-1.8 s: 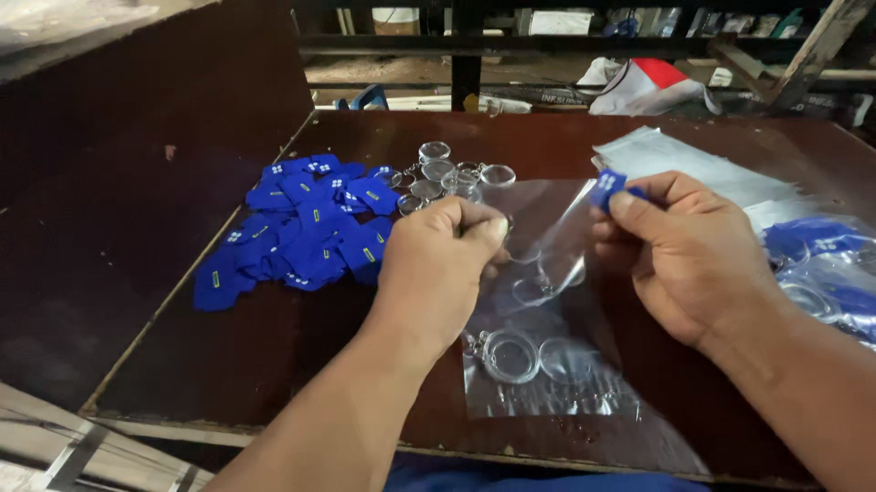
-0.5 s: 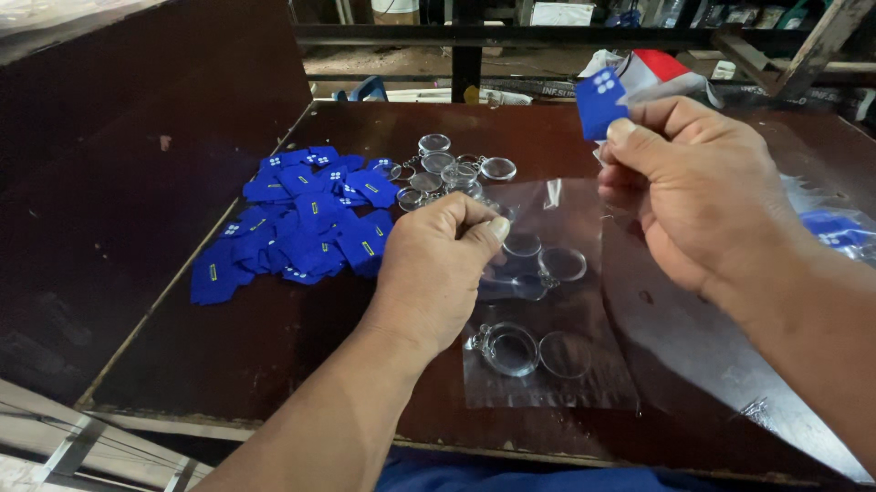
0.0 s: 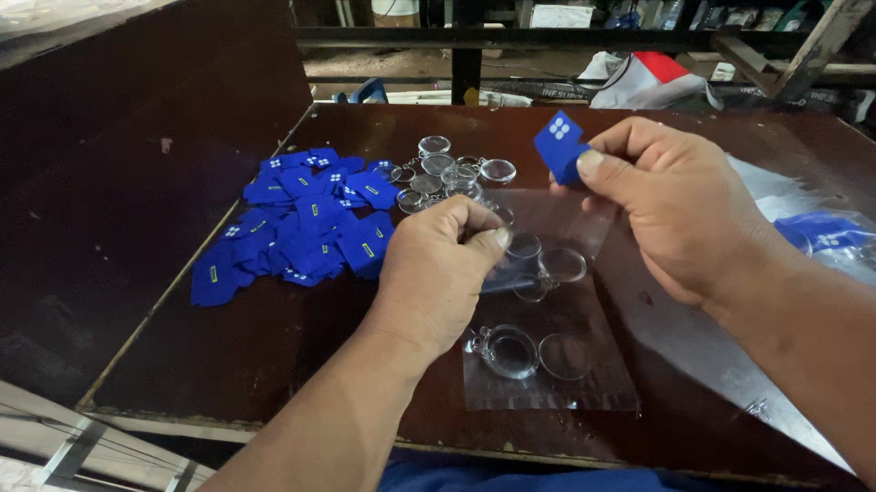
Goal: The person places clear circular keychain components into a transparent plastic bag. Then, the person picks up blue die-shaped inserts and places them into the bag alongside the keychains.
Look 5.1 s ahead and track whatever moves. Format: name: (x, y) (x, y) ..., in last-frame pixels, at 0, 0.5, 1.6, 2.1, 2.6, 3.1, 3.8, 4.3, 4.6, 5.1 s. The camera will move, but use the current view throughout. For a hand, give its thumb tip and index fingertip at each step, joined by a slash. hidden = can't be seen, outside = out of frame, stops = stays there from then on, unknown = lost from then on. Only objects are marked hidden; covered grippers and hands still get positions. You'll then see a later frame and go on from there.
blue die-shaped insert: (563, 148) (549, 182) (546, 310) (601, 266) (609, 232) (628, 216) (612, 218) stops
left hand: (503, 239)/(506, 244) (503, 233)/(504, 242) (497, 225)/(498, 240) (496, 225)/(497, 238) (493, 217)/(489, 243) (497, 234)/(499, 227) (496, 230)/(497, 232) (496, 225)/(502, 228) (493, 223)/(502, 228) (494, 225)/(499, 237)
right hand: (580, 163)/(576, 167) (576, 184)/(579, 182) (560, 316)/(561, 293) (611, 247)/(607, 244) (624, 246)/(607, 226) (641, 220)/(631, 229) (631, 225)/(622, 222) stops

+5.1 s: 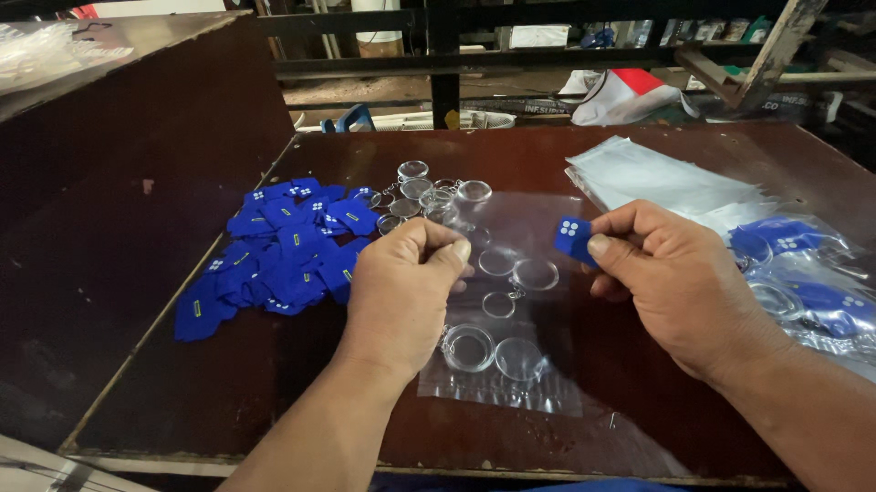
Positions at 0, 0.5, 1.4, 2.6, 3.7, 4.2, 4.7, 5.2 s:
transparent plastic bag with keychain: (508, 302) (504, 302) (506, 306) (521, 299) (524, 305) stops
blue die-shaped insert: (575, 239) (575, 244) (573, 245) (558, 276) (552, 282) (557, 271) (558, 166) (519, 200)
left hand: (464, 247)/(469, 258) (463, 244)/(471, 259) (472, 256)/(469, 267) (486, 265)/(477, 260) (465, 245)/(470, 261) (470, 252)/(473, 255) stops
right hand: (592, 243)/(583, 239) (591, 244)/(588, 243) (591, 245)/(587, 241) (572, 276)/(558, 270) (571, 272)/(564, 279) (575, 263)/(568, 268) (576, 165)/(578, 173) (535, 192)/(535, 197)

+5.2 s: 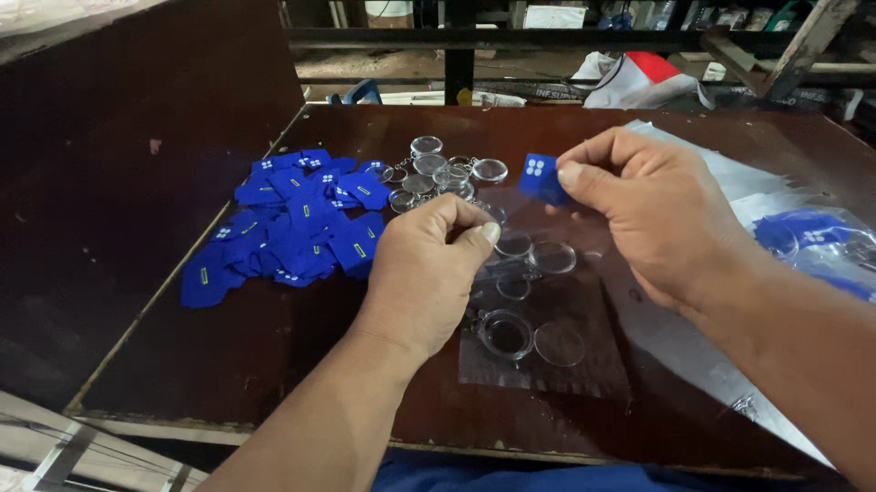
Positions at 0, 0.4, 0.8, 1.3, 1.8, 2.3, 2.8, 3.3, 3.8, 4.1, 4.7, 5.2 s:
blue die-shaped insert: (543, 178) (543, 190) (557, 142) (550, 163) (578, 341) (571, 338) (583, 298) (594, 262) (610, 246) (614, 218) (554, 135) (538, 176)
left hand: (492, 232)/(497, 242) (502, 223)/(500, 243) (503, 198)/(484, 242) (497, 194)/(488, 237) (495, 199)/(490, 230) (482, 201)/(483, 225) (482, 201)/(480, 231) (482, 200)/(482, 230) (483, 199)/(483, 228) (481, 201)/(481, 229) (489, 216)/(493, 232) (488, 211)/(489, 231)
right hand: (561, 170)/(562, 175) (558, 176)/(554, 173) (574, 125)/(577, 132) (566, 145)/(570, 154) (627, 124)/(601, 131) (564, 315)/(570, 284) (574, 301)/(576, 299) (611, 270)/(587, 239) (619, 251)/(597, 244) (621, 225)/(605, 218) (572, 134)/(571, 136) (559, 170)/(548, 175)

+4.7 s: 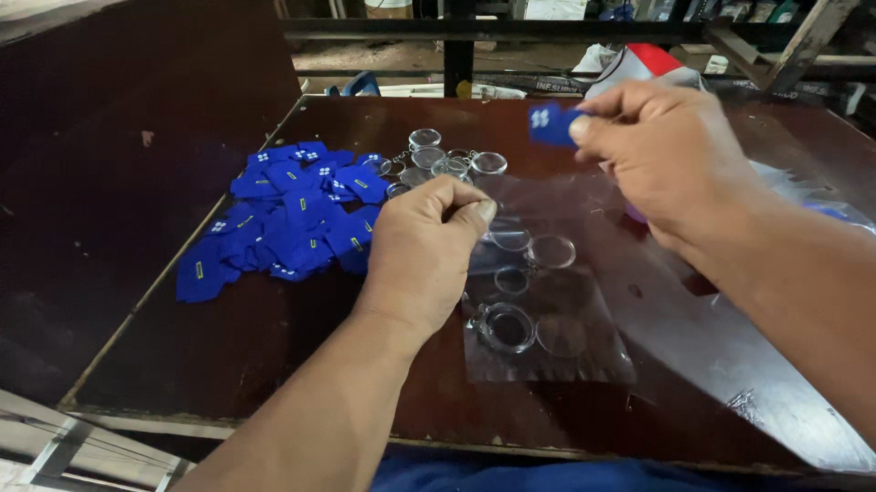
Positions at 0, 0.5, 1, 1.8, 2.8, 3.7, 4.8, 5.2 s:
blue die-shaped insert: (554, 126) (537, 167) (541, 170) (555, 186) (557, 192) (556, 298) (598, 252) (595, 253)
right hand: (572, 125)/(571, 127) (559, 162)/(548, 167) (566, 162)/(559, 166) (574, 176)/(569, 157) (576, 158)/(570, 147) (581, 291)/(568, 250) (615, 250)/(595, 237) (614, 254)/(585, 245)

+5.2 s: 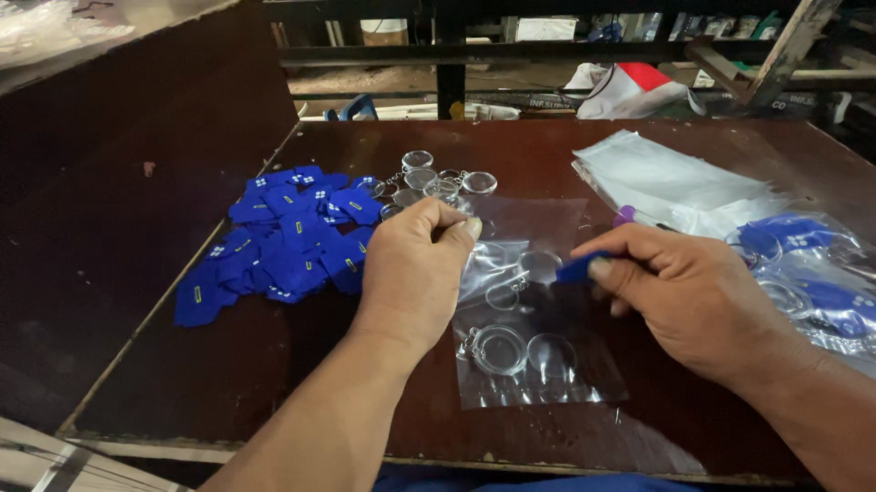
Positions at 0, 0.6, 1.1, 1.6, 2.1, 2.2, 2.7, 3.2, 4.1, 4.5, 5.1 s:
transparent plastic bag with keychain: (534, 301) (534, 301) (534, 302) (533, 304) (534, 301) (535, 301) (534, 300) (534, 300) (528, 288) (489, 287) (504, 293)
blue die-shaped insert: (580, 269) (597, 261) (589, 252) (564, 146) (527, 213) (530, 214) (532, 209) (532, 206) (483, 256) stops
left hand: (474, 225)/(470, 249) (475, 225)/(473, 249) (475, 225)/(473, 244) (476, 228)/(479, 249) (477, 223)/(476, 250) (476, 225)/(475, 250) (477, 226)/(475, 250) (477, 223)/(478, 246) (461, 216)/(465, 237) (449, 208)/(457, 228) (452, 212)/(454, 235)
right hand: (598, 269)/(570, 262) (617, 262)/(583, 250) (607, 264)/(593, 250) (577, 156)/(576, 152) (549, 198)/(535, 198) (550, 198)/(537, 200) (592, 166)/(567, 172) (575, 187)/(545, 197) (600, 172)/(571, 174) (503, 250)/(479, 237) (521, 253)/(531, 253)

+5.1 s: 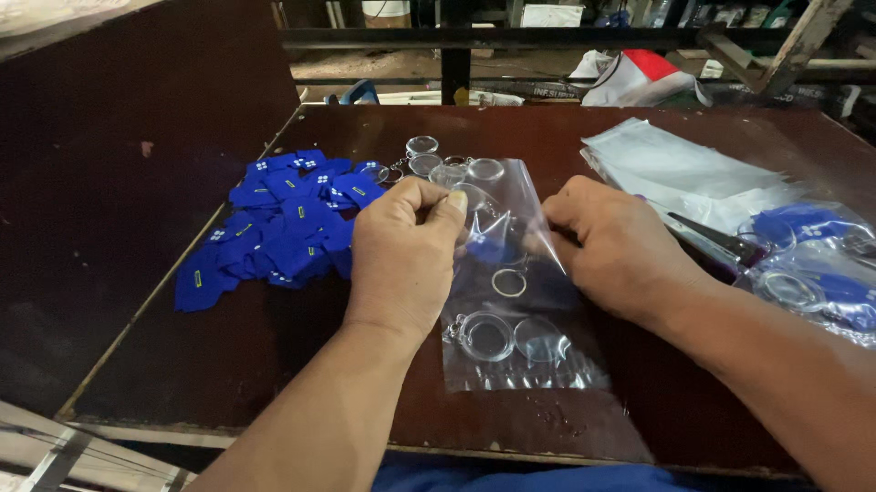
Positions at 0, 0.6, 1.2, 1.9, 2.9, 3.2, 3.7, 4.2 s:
transparent plastic bag with keychain: (513, 280) (514, 286) (507, 291) (513, 287) (492, 277) (487, 278) (500, 279) (504, 288)
blue die-shaped insert: (491, 246) (489, 250) (514, 251) (556, 204) (466, 212) (457, 216) (563, 199) (590, 198)
left hand: (462, 196)/(463, 219) (461, 196)/(465, 218) (462, 195)/(467, 214) (468, 198)/(467, 220) (434, 192)/(440, 215) (432, 193)/(441, 211) (448, 193)/(452, 219) (462, 201)/(466, 219)
right hand: (530, 240)/(540, 240) (526, 236)/(521, 237) (517, 262)/(516, 255) (561, 209)/(555, 209) (508, 246)/(486, 199) (494, 261)/(466, 230) (572, 209)/(564, 189) (610, 181)/(584, 174)

